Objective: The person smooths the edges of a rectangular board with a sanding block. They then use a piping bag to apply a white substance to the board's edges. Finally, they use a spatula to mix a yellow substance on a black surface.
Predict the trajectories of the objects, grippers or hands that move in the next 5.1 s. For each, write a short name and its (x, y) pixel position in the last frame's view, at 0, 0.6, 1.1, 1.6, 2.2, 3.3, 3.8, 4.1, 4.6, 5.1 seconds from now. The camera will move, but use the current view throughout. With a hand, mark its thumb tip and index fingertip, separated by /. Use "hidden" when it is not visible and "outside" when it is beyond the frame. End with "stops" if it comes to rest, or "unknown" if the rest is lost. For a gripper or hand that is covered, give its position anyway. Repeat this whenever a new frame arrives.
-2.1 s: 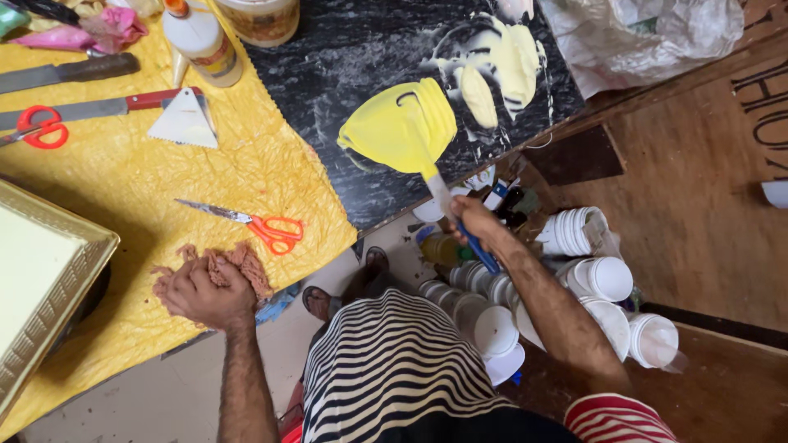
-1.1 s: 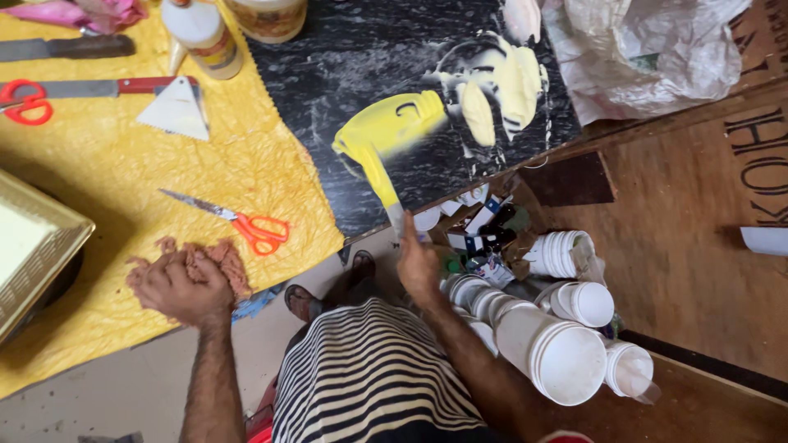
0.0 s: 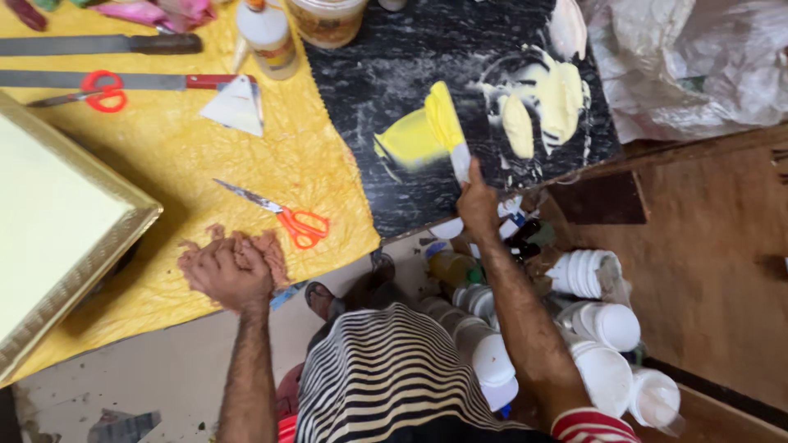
left hand: (245, 241)/(234, 240) (242, 236)/(231, 237) (241, 235)/(231, 235) (243, 239)/(236, 236) (243, 236)/(231, 235) (232, 236)/(222, 233) (233, 231)/(224, 229) stops
right hand: (464, 182)/(474, 157) (476, 213)/(477, 176) (458, 206)/(451, 198) (513, 175)/(523, 149) (449, 212)/(449, 188) (469, 198)/(458, 166) (483, 190)/(483, 164) (470, 211)/(465, 186) (456, 200)/(458, 167) (516, 202)/(520, 175)

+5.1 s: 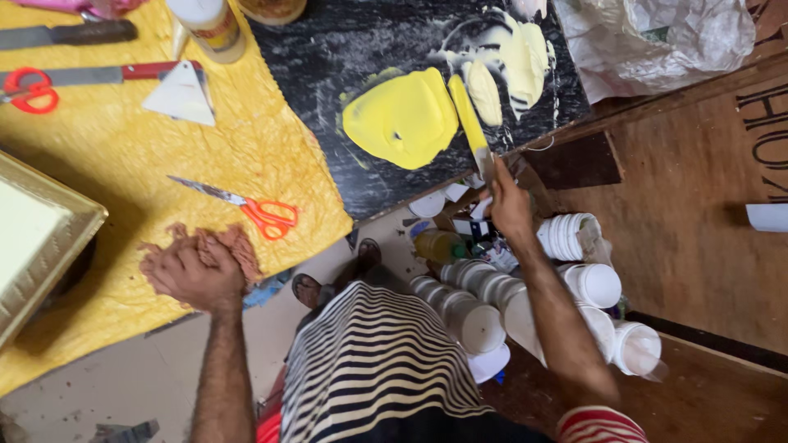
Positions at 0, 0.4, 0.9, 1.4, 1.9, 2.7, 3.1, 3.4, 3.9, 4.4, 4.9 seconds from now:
left hand: (208, 241)/(196, 238) (207, 248)/(198, 244) (210, 246)/(196, 242) (212, 243)/(200, 240) (213, 238)/(198, 238) (209, 248)/(201, 247) (205, 252)/(194, 252) (207, 250)/(196, 249) (197, 249)/(186, 254) (200, 256)/(191, 256) (178, 251)/(164, 251)
right hand: (496, 186)/(497, 159) (405, 223)/(413, 194) (445, 196)/(438, 164) (461, 156)/(475, 125) (413, 221)/(409, 192) (436, 211)/(429, 211) (480, 184)/(483, 159) (443, 205)/(443, 177) (515, 178)/(507, 175) (524, 166)/(528, 150) (425, 229)/(412, 193)

